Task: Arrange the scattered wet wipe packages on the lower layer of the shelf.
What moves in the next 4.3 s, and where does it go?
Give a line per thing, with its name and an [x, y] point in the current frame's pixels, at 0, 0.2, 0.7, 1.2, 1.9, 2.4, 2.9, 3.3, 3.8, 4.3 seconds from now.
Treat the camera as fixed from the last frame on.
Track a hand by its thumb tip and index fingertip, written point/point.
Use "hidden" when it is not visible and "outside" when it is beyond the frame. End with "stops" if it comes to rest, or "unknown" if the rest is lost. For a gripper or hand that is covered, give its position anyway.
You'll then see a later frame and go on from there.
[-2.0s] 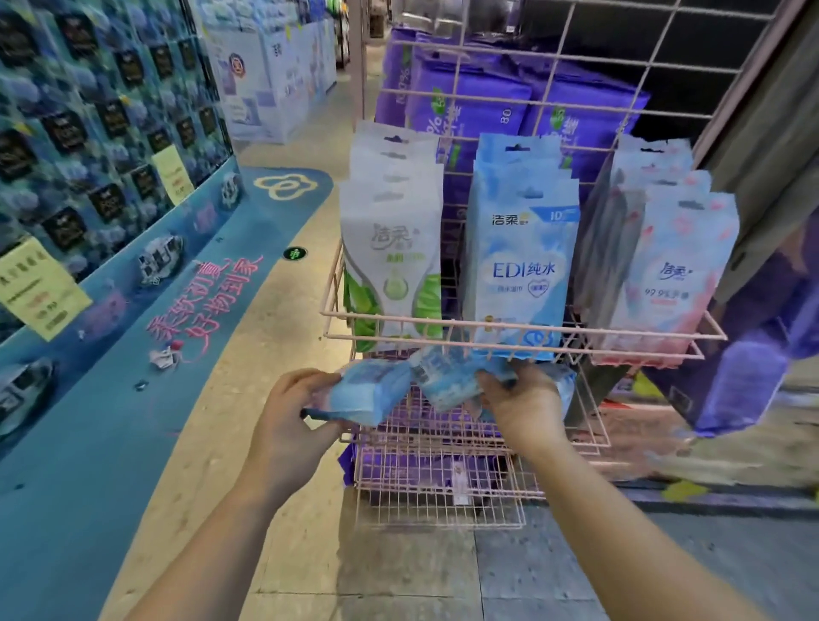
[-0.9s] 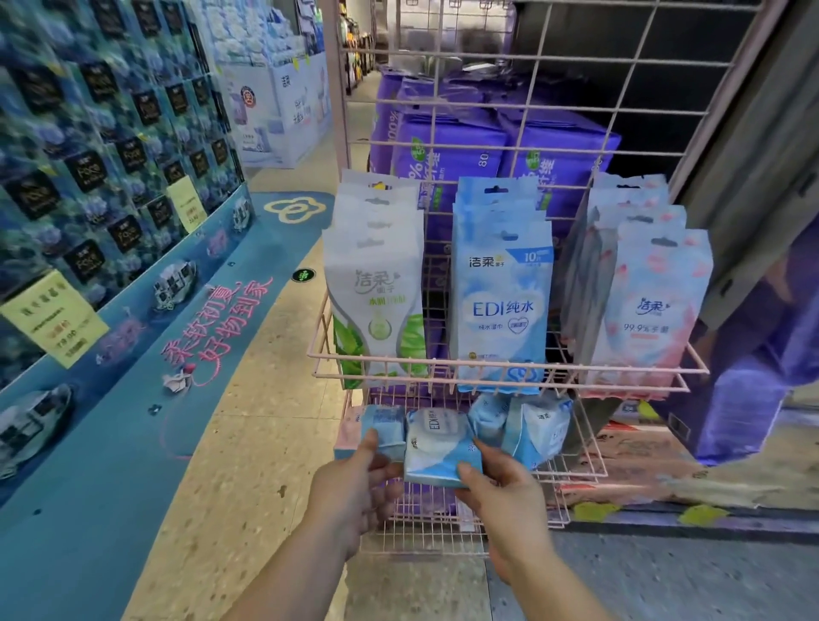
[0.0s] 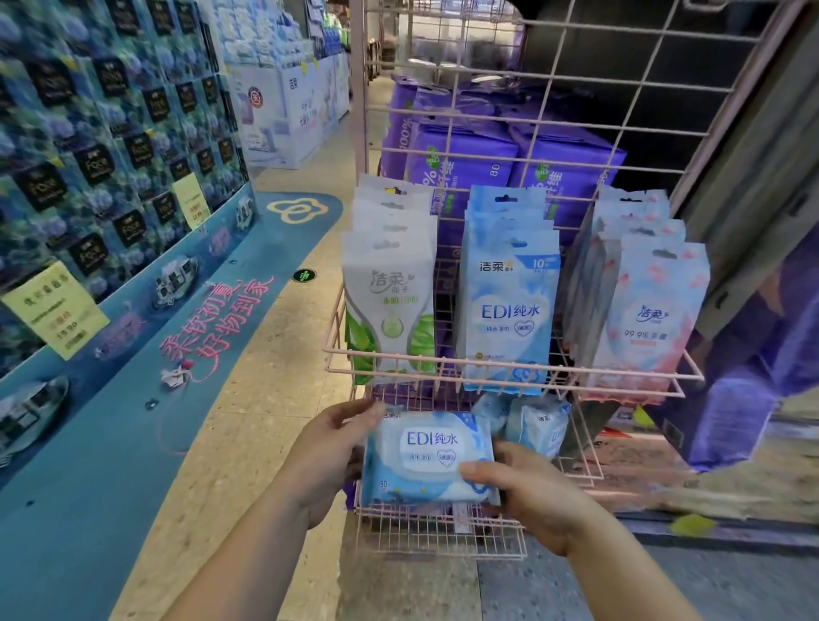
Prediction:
blue EDI wet wipe pack: [429, 457] [466, 452] [493, 427] [414, 400] [401, 396] stops
blue and pink 99.9% wet wipe pack: [377, 430] [376, 430] [378, 423] [313, 408] [324, 429] [472, 470] [545, 455] [600, 462] [600, 445] [549, 423]
blue EDI wet wipe pack: [537, 426] [537, 426] [537, 426] [537, 426] [537, 426] [537, 426] [537, 426] [526, 418] [486, 428] [406, 425]
left hand: [391, 409]/[379, 405] [358, 424]/[342, 418] [351, 413]/[351, 410] [272, 419]/[272, 426] [280, 440]/[277, 446] [412, 450]/[404, 456] [482, 427]/[473, 427] [541, 432]/[521, 417] [489, 443]/[468, 412] [392, 421]/[369, 387]
right hand: [453, 472]/[451, 457] [487, 469]/[485, 454] [503, 444]/[514, 428] [419, 412]/[438, 398] [413, 394]/[446, 387] [485, 485]/[488, 464] [555, 471]/[563, 448] [640, 497]/[611, 463] [621, 465]/[616, 441] [557, 429]/[563, 419]

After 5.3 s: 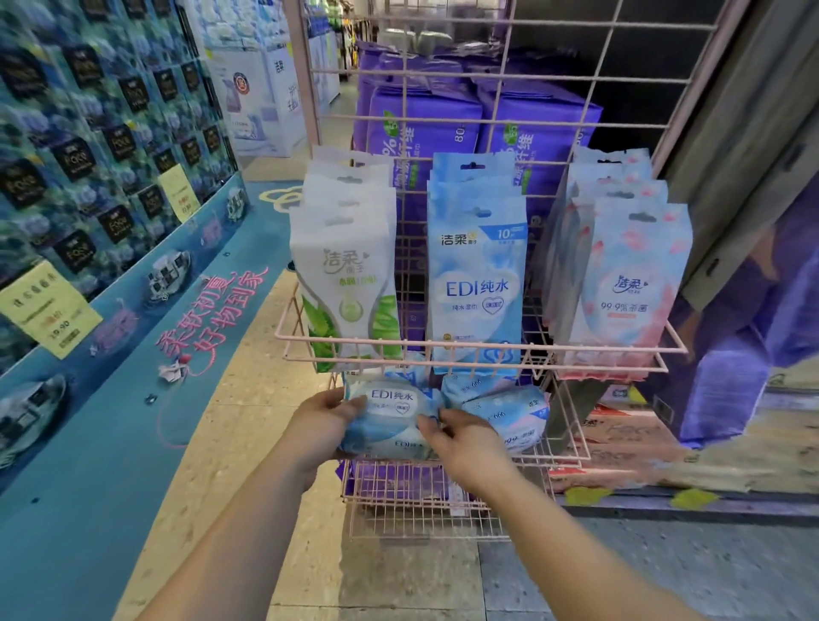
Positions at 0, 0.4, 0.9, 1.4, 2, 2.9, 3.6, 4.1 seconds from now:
blue and pink 99.9% wet wipe pack: [473, 385] [473, 385] [477, 386] [477, 389] [488, 388] [496, 383] [492, 380] [482, 382]
left hand: [364, 396]/[356, 390] [375, 431]/[379, 413] [457, 396]/[452, 377] [435, 371]/[429, 385] [454, 381]/[452, 392] [384, 406]/[348, 381] [388, 382]/[375, 375] [372, 368]/[369, 369]
right hand: [419, 412]/[428, 416] [408, 435]/[402, 431] [515, 447]/[510, 405] [526, 384]/[527, 376] [517, 387]/[527, 396] [512, 415]/[523, 405] [499, 386]/[510, 385] [510, 375]/[514, 386]

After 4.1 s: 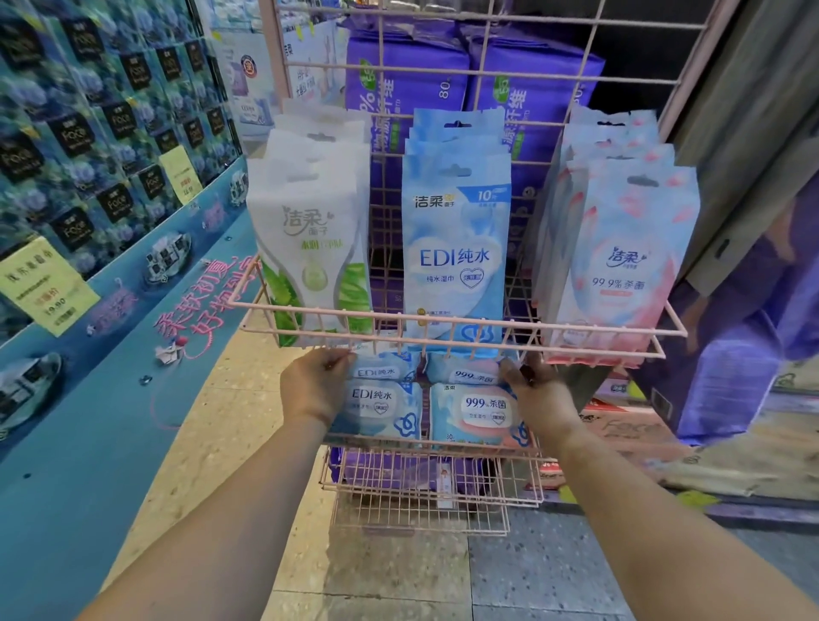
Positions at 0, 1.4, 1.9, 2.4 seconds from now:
left hand: [352, 350]/[350, 352] [369, 388]/[357, 374] [382, 400]/[370, 378] [382, 400]/[362, 368]
right hand: [499, 362]/[503, 375] [493, 395]/[506, 390] [477, 407]/[499, 377] [461, 402]/[515, 369]

